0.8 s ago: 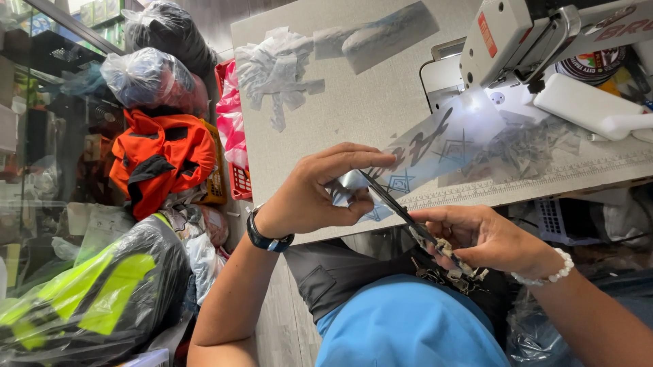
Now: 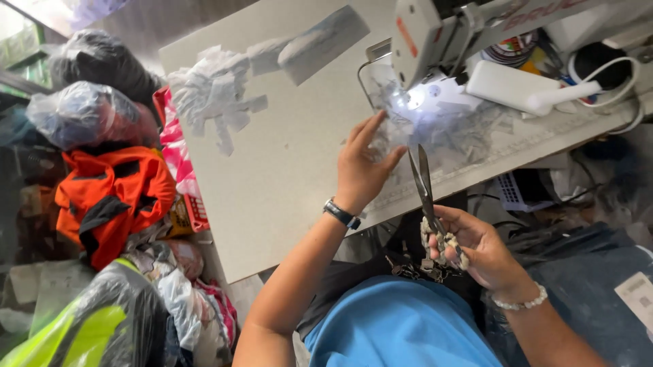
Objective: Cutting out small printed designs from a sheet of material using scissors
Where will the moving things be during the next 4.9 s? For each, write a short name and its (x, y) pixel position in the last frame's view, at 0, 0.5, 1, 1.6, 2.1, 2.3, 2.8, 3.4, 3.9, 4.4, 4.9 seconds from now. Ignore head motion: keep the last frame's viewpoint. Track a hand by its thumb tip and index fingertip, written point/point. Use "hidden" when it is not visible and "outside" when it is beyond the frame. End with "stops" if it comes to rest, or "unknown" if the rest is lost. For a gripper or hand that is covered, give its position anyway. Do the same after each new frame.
scissors with cloth-wrapped handles: (431, 212) (405, 209) (391, 213) (383, 217) (375, 213) (372, 211) (373, 206) (369, 203) (376, 197) (412, 195) (433, 188)
translucent film with printed logos: (390, 117) (350, 133) (338, 174) (342, 183) (342, 180) (340, 177) (348, 176) (352, 182) (357, 192) (367, 188) (378, 171)
left hand: (403, 148)/(381, 112) (330, 162)/(326, 133) (325, 195)/(323, 164) (336, 185)/(335, 151) (333, 177)/(326, 142) (333, 175)/(324, 140) (339, 177)/(328, 143) (345, 182)/(334, 149) (355, 188)/(348, 154) (377, 177)/(387, 140) (388, 163)/(409, 133)
right hand: (445, 252)/(433, 208) (418, 247)/(409, 201) (407, 251)/(393, 205) (402, 256)/(385, 209) (393, 254)/(378, 208) (389, 252)/(377, 207) (393, 252)/(375, 206) (384, 250)/(370, 202) (386, 234)/(379, 196) (424, 228)/(417, 189) (439, 218)/(435, 181)

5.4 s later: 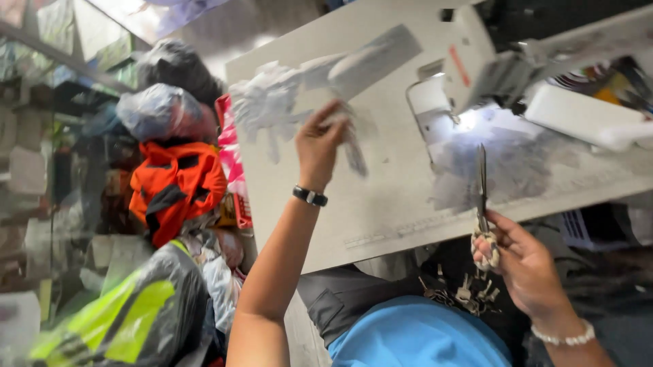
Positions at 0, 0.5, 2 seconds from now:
scissors with cloth-wrapped handles: (483, 212) (431, 212) (418, 186)
translucent film with printed logos: (347, 138) (253, 114) hidden
left hand: (345, 122)/(335, 105) (285, 135)/(262, 118) (360, 81)/(357, 66)
right hand: (482, 247)/(485, 212) (433, 249)/(437, 212) (419, 228)/(422, 199)

